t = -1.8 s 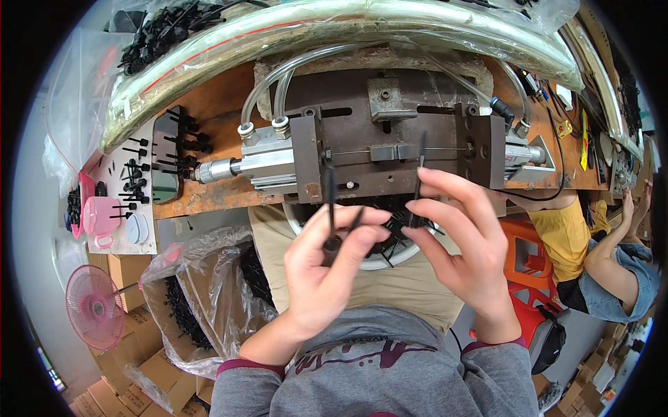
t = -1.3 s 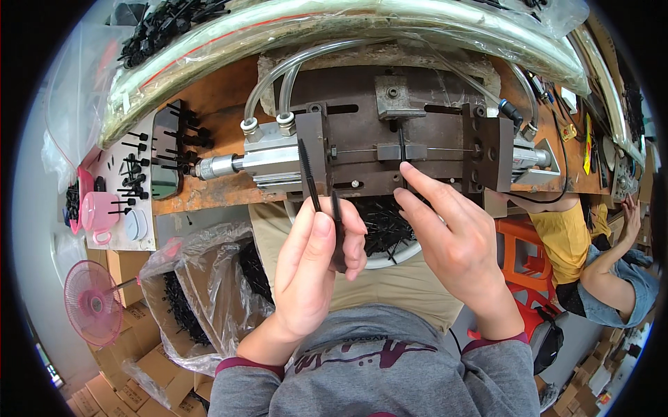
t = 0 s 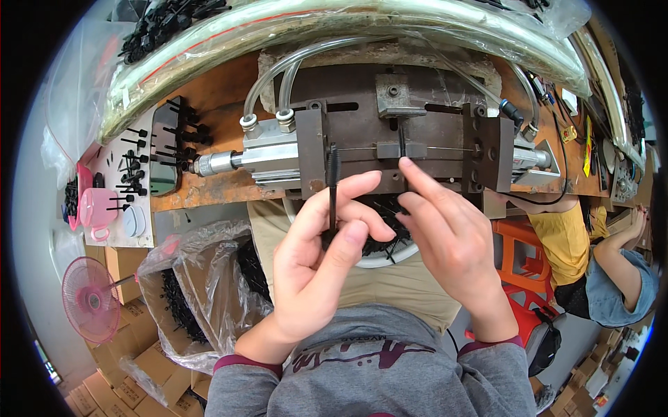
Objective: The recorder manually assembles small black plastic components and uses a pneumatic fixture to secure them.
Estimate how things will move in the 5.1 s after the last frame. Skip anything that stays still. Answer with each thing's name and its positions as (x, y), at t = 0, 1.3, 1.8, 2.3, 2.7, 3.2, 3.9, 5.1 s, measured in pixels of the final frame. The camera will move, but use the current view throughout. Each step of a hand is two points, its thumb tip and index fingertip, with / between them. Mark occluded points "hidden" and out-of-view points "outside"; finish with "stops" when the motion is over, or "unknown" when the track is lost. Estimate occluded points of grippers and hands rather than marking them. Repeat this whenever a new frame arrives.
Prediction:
black plastic mascara wand: (333, 198) (398, 167) (404, 144) (403, 137) (400, 139) (411, 200) hidden hidden
left hand: (357, 226)/(357, 168) (396, 234)/(403, 212) (404, 208)/(407, 190) (399, 209)/(405, 192) (396, 210)/(399, 193) (402, 262)/(405, 246) (378, 281)/(383, 267) (411, 279)/(428, 243)

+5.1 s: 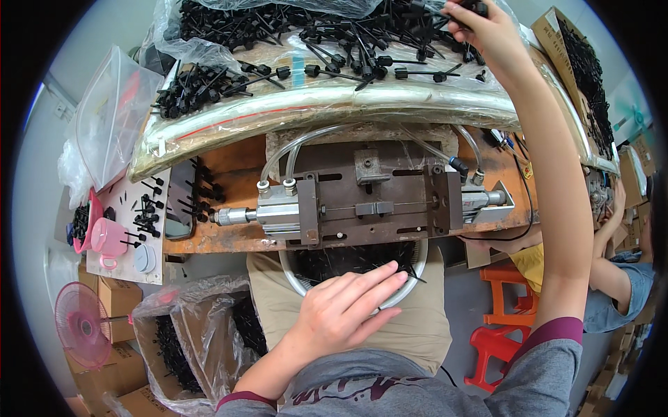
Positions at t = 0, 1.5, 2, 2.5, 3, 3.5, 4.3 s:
bunch of black plastic wands: (464, 10) (479, 4) (465, 81) (467, 151) (470, 195) (458, 210) (437, 238)
black plastic mascara wand: hidden hidden (400, 141) (377, 228) (378, 203) (375, 201) hidden
left hand: (391, 310)/(398, 275) (358, 209)/(336, 155) (383, 180)/(386, 133) (384, 285)/(382, 257) (377, 256)/(379, 240) (376, 256)/(375, 241) (364, 291)/(365, 262)
right hand: (447, 9)/(447, 5) outside (488, 73)/(472, 53) (486, 146)/(478, 127) (491, 192)/(491, 172) (476, 203)/(479, 187) (442, 234)/(447, 217)

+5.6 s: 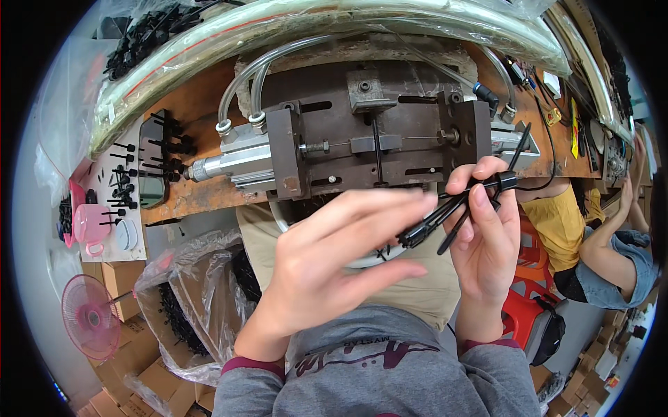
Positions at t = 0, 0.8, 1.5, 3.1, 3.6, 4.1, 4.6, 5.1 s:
bunch of black plastic wands: (468, 200) (504, 190) (482, 223) (487, 188) (433, 213) (499, 201) (491, 210) (429, 212)
black plastic mascara wand: hidden hidden hidden hidden hidden (375, 157) (376, 141) (377, 150)
black plastic mascara wand: hidden hidden hidden hidden hidden (478, 183) (462, 202) (405, 191)
black plastic mascara wand: hidden hidden hidden hidden hidden (538, 219) (524, 233) (484, 228)
left hand: (411, 264)/(428, 203) (383, 210)/(383, 189) (435, 265)/(438, 221) (379, 210)/(384, 189) (410, 245)/(428, 213) (382, 226)/(387, 199) (383, 206)/(382, 184) (415, 241)/(428, 215)
right hand: (482, 189)/(479, 165) (518, 187)/(526, 172) (454, 215)/(483, 207) (488, 196)/(497, 177) (429, 218)/(421, 199) (510, 206)/(499, 181) (513, 211)/(481, 190) (449, 215)/(418, 187)

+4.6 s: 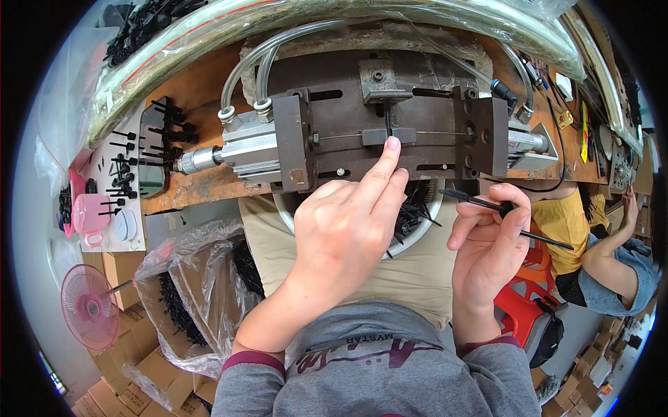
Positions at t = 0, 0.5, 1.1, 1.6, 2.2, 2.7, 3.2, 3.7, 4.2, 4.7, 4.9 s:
bunch of black plastic wands: (505, 212) (443, 210) hidden hidden hidden hidden hidden hidden hidden hidden hidden
black plastic mascara wand: (476, 201) (418, 187) (390, 142) (390, 128) hidden hidden hidden hidden hidden hidden hidden
black plastic mascara wand: (538, 238) (498, 231) (511, 226) (499, 211) (435, 215) (388, 130) (385, 129) (393, 163) hidden hidden hidden
left hand: (392, 202)/(393, 178) (426, 240)/(442, 214) (383, 209)/(393, 184) (387, 202)/(391, 177) (406, 254)/(426, 234) (390, 203)/(393, 178) (388, 200)/(389, 178) (389, 248)/(392, 225) (384, 277)/(387, 237) (387, 280)/(398, 244) (385, 282)/(397, 248)
right hand: (527, 214)/(496, 191) (463, 215)/(432, 183) (501, 221)/(458, 248) (497, 210)/(443, 238) (459, 216)/(407, 193) (380, 369)/(361, 350) outside outside (359, 402)/(349, 402) outside outside

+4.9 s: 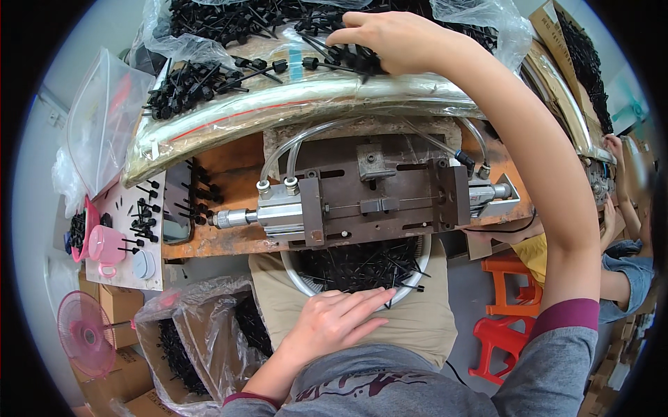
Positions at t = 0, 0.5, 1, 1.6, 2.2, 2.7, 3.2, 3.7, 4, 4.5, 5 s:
bunch of black plastic wands: hidden hidden (334, 56) (365, 13) (441, 21) (464, 199) (493, 232) (469, 259) (455, 265) (428, 278) (428, 285)
black plastic mascara wand: hidden hidden hidden hidden hidden (402, 261) (381, 201) (381, 200) (383, 226) hidden hidden
black plastic mascara wand: hidden hidden hidden hidden hidden hidden hidden hidden hidden (360, 280) (364, 345)
left hand: (383, 321)/(391, 290) (381, 318)/(389, 290) (382, 318)/(390, 293) (381, 319)/(387, 296) (390, 287)/(380, 236) (388, 308)/(379, 268) (386, 257)/(384, 242) (386, 253)/(385, 237) (386, 254)/(385, 239) (405, 307)/(397, 259) (410, 305)/(407, 284)
right hand: (393, 54)/(339, 41) (373, 50)/(333, 42) (352, 58)/(326, 47) (350, 24)/(347, 9) (446, 24)/(434, 11) (468, 191)/(458, 167) (477, 239)/(504, 215) (440, 257)/(466, 244) (433, 273)/(447, 250) (414, 295)/(416, 270) (417, 300)/(416, 277)

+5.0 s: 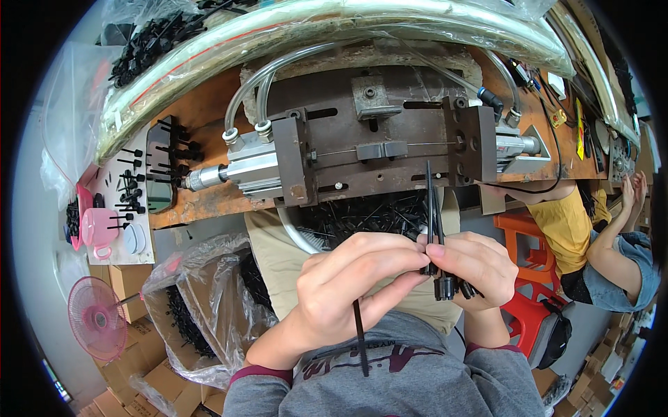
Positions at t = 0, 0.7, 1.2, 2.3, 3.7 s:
bunch of black plastic wands: (440, 255) (458, 248) (474, 241) (483, 232) (481, 213)
black plastic mascara wand: (359, 328) (406, 260) (417, 246) hidden hidden
black plastic mascara wand: (429, 224) (384, 152) (384, 143) hidden hidden
left hand: (417, 278)/(414, 255) (376, 216)/(382, 198) (379, 215)/(385, 193) (389, 214)/(389, 193) (417, 306)/(428, 273)
right hand: (426, 272)/(426, 245) (437, 258)/(444, 233) (448, 236)/(463, 223) (456, 226)/(491, 228) (482, 211)/(488, 198)

